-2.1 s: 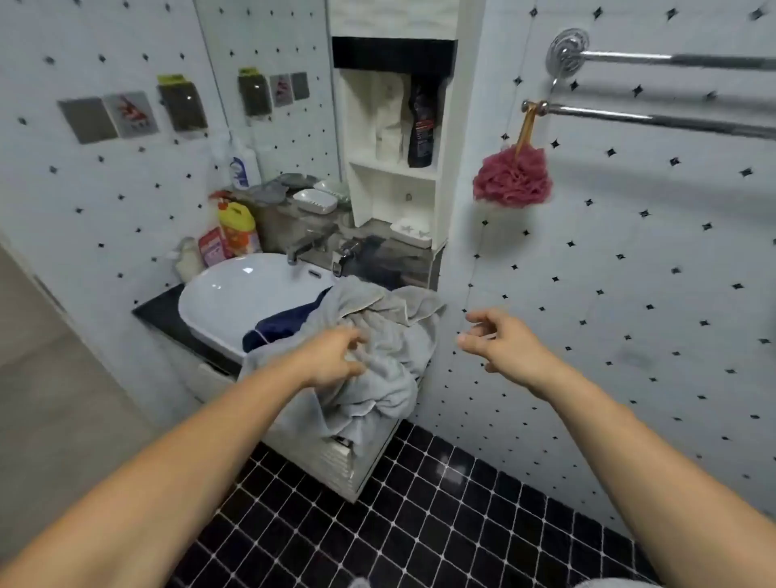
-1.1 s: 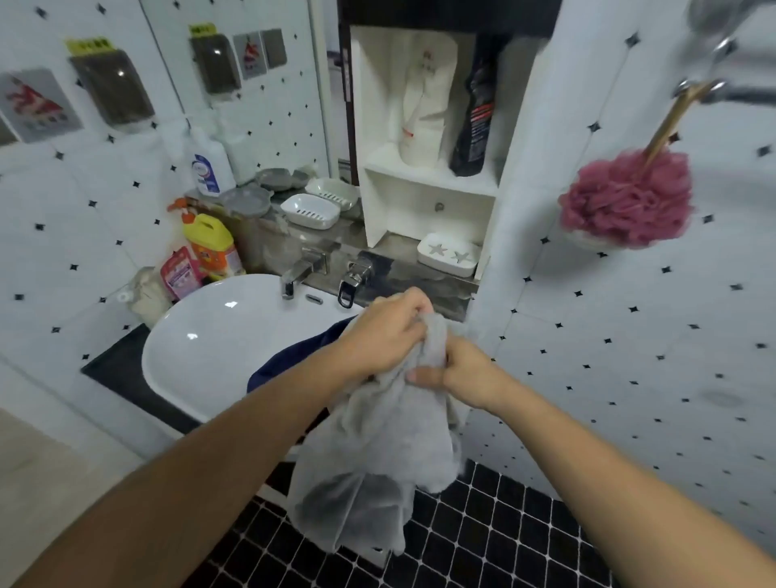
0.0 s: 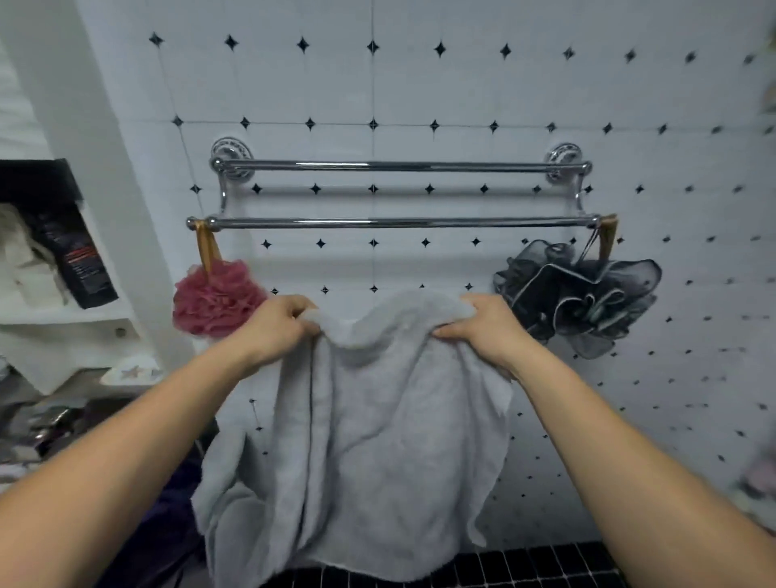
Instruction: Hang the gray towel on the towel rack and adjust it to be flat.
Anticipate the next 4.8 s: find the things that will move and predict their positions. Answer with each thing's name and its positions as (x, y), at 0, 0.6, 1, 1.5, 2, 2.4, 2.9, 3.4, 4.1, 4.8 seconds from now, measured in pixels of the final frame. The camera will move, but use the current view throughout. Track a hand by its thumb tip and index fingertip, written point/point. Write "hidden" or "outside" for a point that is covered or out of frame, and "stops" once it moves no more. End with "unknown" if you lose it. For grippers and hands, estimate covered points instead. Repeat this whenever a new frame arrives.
gray towel: (370, 436) (411, 377) (420, 402) (371, 382) (382, 458) (386, 427) (388, 413) (366, 447) (371, 472) (337, 464)
left hand: (317, 326)/(324, 326) (401, 265)/(399, 256) (398, 303)/(396, 295) (387, 193)/(374, 196) (397, 371)/(400, 349) (379, 296)/(383, 295) (384, 281)/(386, 280) (334, 317)/(339, 323) (379, 328)/(382, 324) (373, 370)/(369, 356)
right hand: (434, 337)/(439, 324) (433, 333)/(435, 324) (434, 285)/(427, 278) (432, 405)/(431, 405) (398, 329)/(390, 325) (434, 403)/(428, 399) (425, 429)/(421, 420) (439, 359)/(447, 348) (357, 346)/(365, 335) (366, 373)/(372, 361)

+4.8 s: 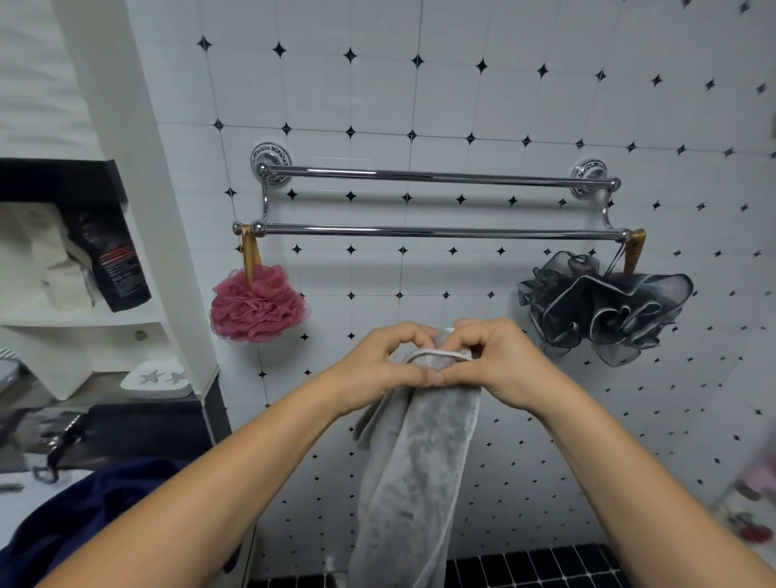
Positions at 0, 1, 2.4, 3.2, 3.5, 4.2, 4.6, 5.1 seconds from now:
gray towel: (412, 473) (424, 474) (379, 442) (396, 464) (378, 535) (395, 523) (374, 502) (405, 338)
left hand: (438, 380)/(431, 365) (443, 360)/(436, 362) (301, 277)/(288, 276) (289, 342)/(277, 341) (240, 451)/(229, 443) (251, 459)/(240, 454) (263, 389)/(260, 387) (310, 266)/(320, 256)
right hand: (429, 382)/(437, 370) (447, 348)/(459, 348) (500, 377)/(498, 372) (520, 345)/(527, 349) (512, 441)/(508, 435) (477, 445)/(476, 438) (499, 373)/(503, 379) (505, 298)/(498, 299)

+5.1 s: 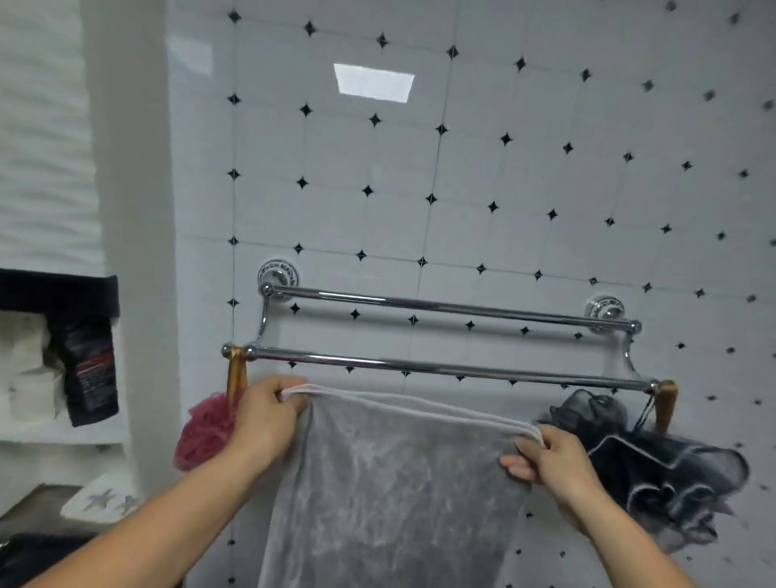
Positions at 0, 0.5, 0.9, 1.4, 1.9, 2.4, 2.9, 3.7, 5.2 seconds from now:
gray towel: (400, 491) (436, 409) (447, 353) (444, 345) (443, 351) (441, 352) (440, 388) (427, 403) (423, 416)
left hand: (302, 394)/(314, 384) (334, 336)/(337, 337) (355, 301)/(354, 279) (361, 291)/(355, 283) (357, 291)/(346, 294) (356, 294)/(360, 307) (345, 346)/(341, 357) (324, 515)/(312, 541) (346, 425)/(332, 414)
right hand: (519, 444)/(512, 444) (515, 336)/(520, 335) (539, 314)/(547, 310) (536, 303)/(552, 307) (548, 308)/(549, 332) (546, 308)/(535, 332) (526, 361)/(526, 373) (496, 506)/(498, 537) (490, 470)/(502, 477)

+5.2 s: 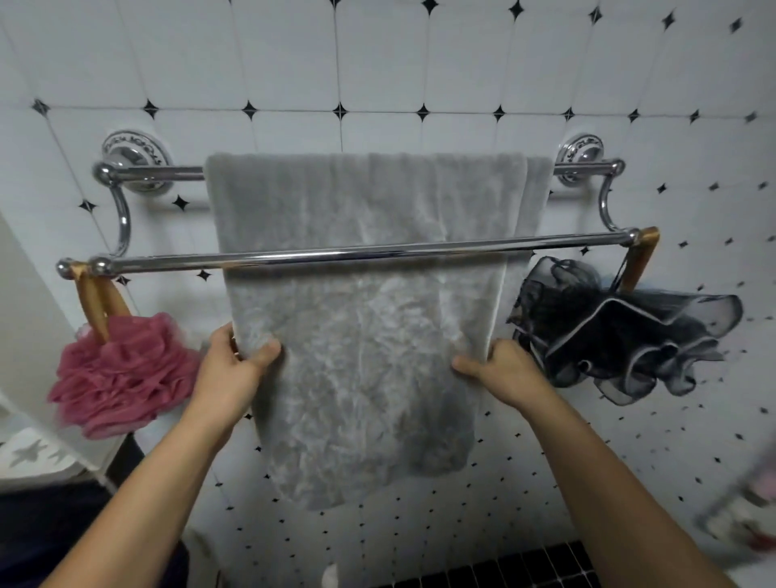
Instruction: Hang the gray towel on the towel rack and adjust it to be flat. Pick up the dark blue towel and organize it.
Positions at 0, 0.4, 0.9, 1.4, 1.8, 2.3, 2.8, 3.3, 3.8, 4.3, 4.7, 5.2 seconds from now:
gray towel: (370, 315) (373, 290) (342, 269) (362, 282) (388, 294) (408, 298) (400, 298) (416, 289) (415, 299) (327, 429) stops
left hand: (277, 341)/(261, 330) (142, 156)/(150, 171) (210, 188)/(202, 162) (250, 165)/(217, 130) (207, 176)/(198, 160) (236, 158)/(239, 157) (228, 152)/(235, 166) (265, 162)/(265, 144) (266, 152)/(267, 150) (272, 207)/(291, 177) (246, 434)/(254, 406) outside
right hand: (450, 359)/(464, 363) (547, 143)/(552, 171) (495, 164)/(507, 155) (494, 163)/(506, 156) (517, 154)/(537, 142) (532, 157)/(554, 143) (537, 155)/(556, 145) (546, 162)/(565, 183) (535, 158)/(519, 134) (503, 196)/(490, 185) (299, 401)/(291, 400) outside

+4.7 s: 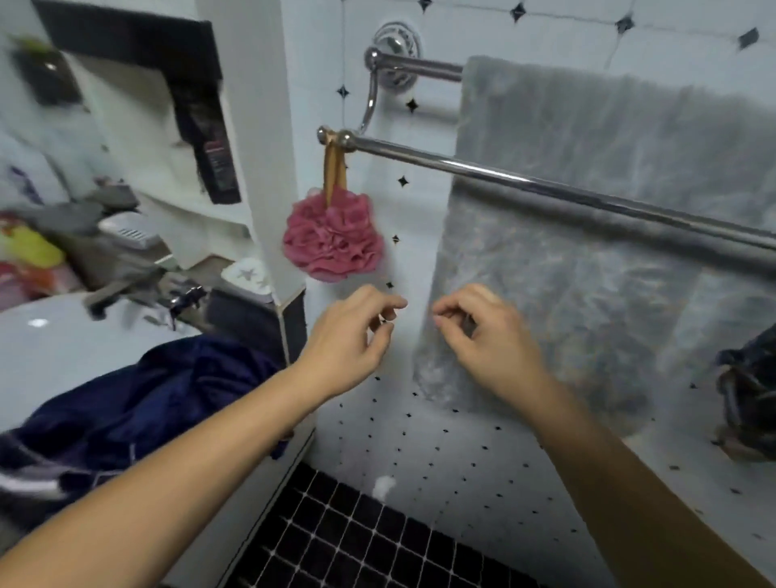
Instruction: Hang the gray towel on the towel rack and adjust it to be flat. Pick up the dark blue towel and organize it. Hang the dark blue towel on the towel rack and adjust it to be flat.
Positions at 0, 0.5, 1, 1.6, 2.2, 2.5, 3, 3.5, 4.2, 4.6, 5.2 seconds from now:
dark blue towel: (145, 406) (145, 406) (128, 408) (95, 407) outside outside (421, 567) outside (475, 578) (448, 551) (447, 512)
left hand: (389, 326)/(403, 306) (110, 413)/(127, 389) (90, 471)/(101, 458) (172, 373)/(172, 382) (364, 361)/(366, 387) (523, 282)/(534, 307) (468, 424)/(473, 402) (485, 399)/(492, 402) (448, 318)/(455, 326) (511, 360)/(520, 351) (405, 360)/(390, 374)
right hand: (441, 320)/(435, 316) (195, 379)/(185, 378) (103, 480)/(120, 443) (185, 376)/(179, 380) (380, 376)/(380, 371) (508, 345)/(555, 396) (621, 340)/(624, 330) (641, 357)/(646, 350) (723, 475)/(764, 414) (537, 405)/(540, 375) (577, 380)/(591, 364)

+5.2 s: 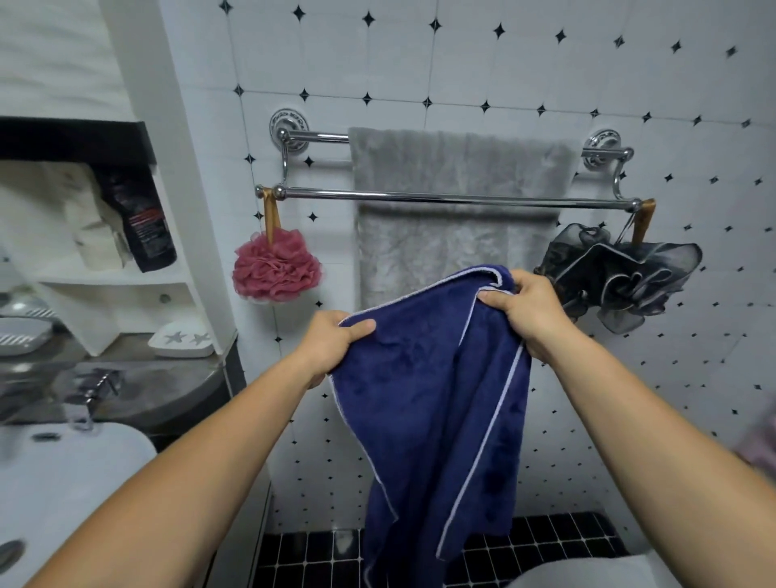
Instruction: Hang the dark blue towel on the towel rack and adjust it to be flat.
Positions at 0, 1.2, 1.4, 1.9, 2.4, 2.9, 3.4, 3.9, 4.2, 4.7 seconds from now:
dark blue towel: (436, 406) (402, 418) (417, 412) (455, 416) (401, 456) (433, 411) (451, 452) (449, 484) (416, 493) (410, 470)
left hand: (376, 325)/(370, 337) (437, 266)/(437, 272) (431, 319)/(453, 313) (438, 414)/(449, 411) (467, 291)/(471, 290) (380, 440)/(379, 424) (403, 341)/(405, 338) (446, 332)/(462, 331) (424, 336)/(439, 330) (430, 347)/(418, 313)
right hand: (477, 294)/(481, 282) (448, 249)/(465, 270) (449, 228)/(470, 250) (490, 235)/(496, 251) (448, 340)/(442, 333) (524, 258)/(529, 261) (548, 295)/(564, 327) (455, 334)/(444, 328) (432, 380)/(421, 328) (455, 333)/(472, 315)

